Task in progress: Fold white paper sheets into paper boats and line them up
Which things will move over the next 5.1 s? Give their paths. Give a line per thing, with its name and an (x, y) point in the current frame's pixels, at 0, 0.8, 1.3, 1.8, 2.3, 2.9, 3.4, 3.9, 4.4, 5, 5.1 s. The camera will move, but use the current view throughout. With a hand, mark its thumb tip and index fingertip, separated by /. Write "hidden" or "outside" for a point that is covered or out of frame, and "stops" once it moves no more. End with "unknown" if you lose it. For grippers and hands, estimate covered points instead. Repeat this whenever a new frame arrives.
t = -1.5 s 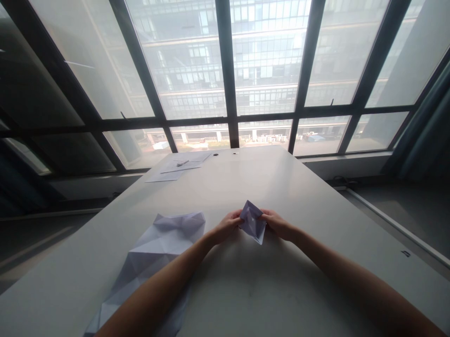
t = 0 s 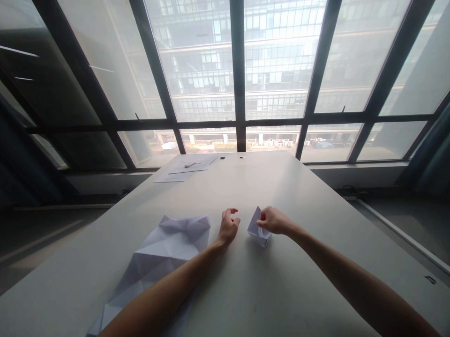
white paper boat: (258, 227) (272, 179) stops
creased white paper sheet: (159, 264) (159, 264) (159, 264) (159, 264) (159, 264) (187, 266) (226, 229) (265, 234) (267, 234) (264, 235) (260, 233)
left hand: (236, 219)/(237, 212) (239, 221)/(237, 215) (238, 217)/(240, 216) (232, 192)/(234, 193) (193, 227)/(195, 224) (182, 222)/(188, 213) (192, 224)/(196, 215) (188, 231)/(193, 214) (256, 231)/(258, 210) (250, 228)/(252, 209) (247, 219)/(250, 210)
right hand: (258, 224)/(262, 226) (272, 178)/(273, 174) (268, 173)/(268, 171) (255, 189)/(257, 192) (218, 220)/(223, 225) (210, 222)/(208, 228) (237, 194)/(234, 193) (275, 200)/(276, 198) (265, 209)/(262, 202) (265, 206)/(262, 200) (265, 206)/(263, 205)

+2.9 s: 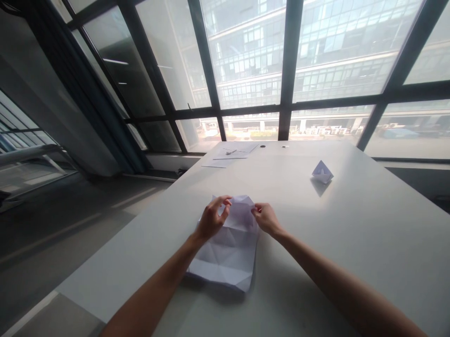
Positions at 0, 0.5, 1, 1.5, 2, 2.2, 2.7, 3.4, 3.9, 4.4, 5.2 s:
creased white paper sheet: (228, 243) (268, 220) (312, 235) (316, 234) (310, 231) (306, 228) (298, 209) (304, 206) (300, 208) (297, 211) (297, 210)
left hand: (228, 206)/(233, 199) (237, 210)/(240, 202) (232, 215)/(236, 199) (304, 231)/(306, 208) (295, 225)/(298, 205) (292, 215)/(296, 206) (283, 194)/(281, 200) (292, 201)/(297, 193) (300, 219)/(301, 203) stops
right hand: (252, 211)/(250, 216) (284, 186)/(280, 185) (331, 200)/(331, 197) (315, 208)/(311, 199) (316, 205)/(312, 197) (316, 206)/(313, 203) (322, 204)/(319, 207) (321, 202)/(331, 189) (317, 209)/(309, 199) (296, 211)/(299, 197) (300, 209)/(299, 198)

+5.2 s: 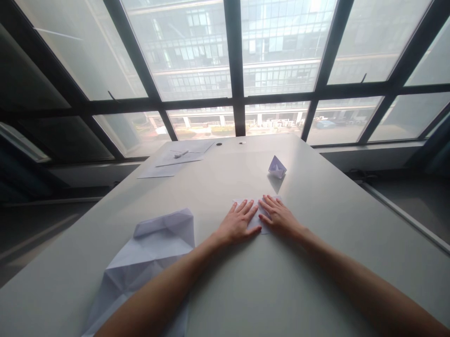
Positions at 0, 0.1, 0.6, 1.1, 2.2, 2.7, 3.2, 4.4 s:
creased white paper sheet: (259, 216) (260, 216) (259, 216) (257, 215) (260, 222) (259, 224) (259, 222) (260, 231)
left hand: (262, 228)/(260, 206) (262, 228)/(260, 206) (261, 229)/(255, 205) (243, 211)/(242, 197) (258, 231)/(260, 210) (259, 229)/(258, 208) (257, 224)/(249, 203) (259, 234)/(262, 211)
right hand: (261, 215)/(260, 201) (261, 215)/(260, 201) (267, 210)/(271, 195) (270, 208)/(274, 193) (271, 205)/(270, 190) (261, 214)/(261, 200) (266, 210)/(270, 196) (258, 218)/(258, 202)

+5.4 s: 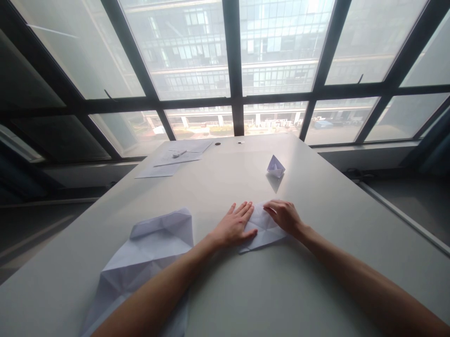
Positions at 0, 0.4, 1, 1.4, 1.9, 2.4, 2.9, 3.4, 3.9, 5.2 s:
creased white paper sheet: (260, 228) (258, 230) (260, 225) (261, 224) (263, 220) (265, 216) (253, 223) (258, 223) stops
right hand: (266, 208)/(264, 211) (257, 221)/(252, 205) (264, 211)/(267, 196) (269, 204)/(272, 193) (276, 200)/(274, 190) (284, 188)/(280, 185) (263, 209)/(258, 206) (261, 209)/(258, 205) (269, 197)/(266, 199) (271, 198)/(267, 208)

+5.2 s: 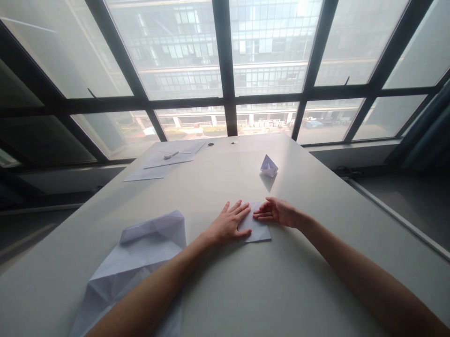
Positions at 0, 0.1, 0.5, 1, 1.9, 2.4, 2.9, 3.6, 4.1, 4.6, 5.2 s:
left hand: (251, 232)/(254, 209) (251, 232)/(253, 208) (251, 232)/(254, 209) (252, 232)/(247, 202) (241, 212)/(240, 193) (248, 216)/(249, 207) (246, 223)/(253, 212) (252, 230)/(256, 211) (251, 230)/(256, 210) unknown
right hand: (265, 198)/(261, 208) (268, 193)/(261, 199) (276, 187)/(266, 190) (264, 198)/(260, 202) (255, 206)/(255, 214) (260, 204)/(263, 209) (267, 202)/(265, 197) (252, 219)/(250, 203) (253, 219)/(250, 204) (265, 206)/(262, 195) (258, 210)/(251, 208)

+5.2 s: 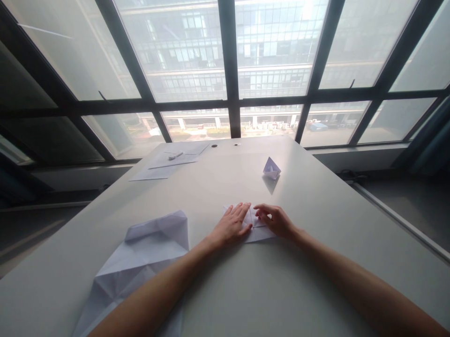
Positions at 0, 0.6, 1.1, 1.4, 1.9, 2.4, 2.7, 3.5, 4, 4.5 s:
creased white paper sheet: (255, 227) (254, 228) (253, 228) (253, 227) (253, 227) (253, 228) (253, 227) (248, 225) (246, 218) (252, 221)
right hand: (260, 212)/(253, 210) (255, 224)/(255, 219) (257, 223)/(255, 220) (259, 219)/(260, 221) (259, 220)/(256, 220) (258, 220)/(256, 221) (258, 220)/(257, 221) (259, 220)/(253, 218) (259, 216)/(256, 214) (258, 217)/(257, 214)

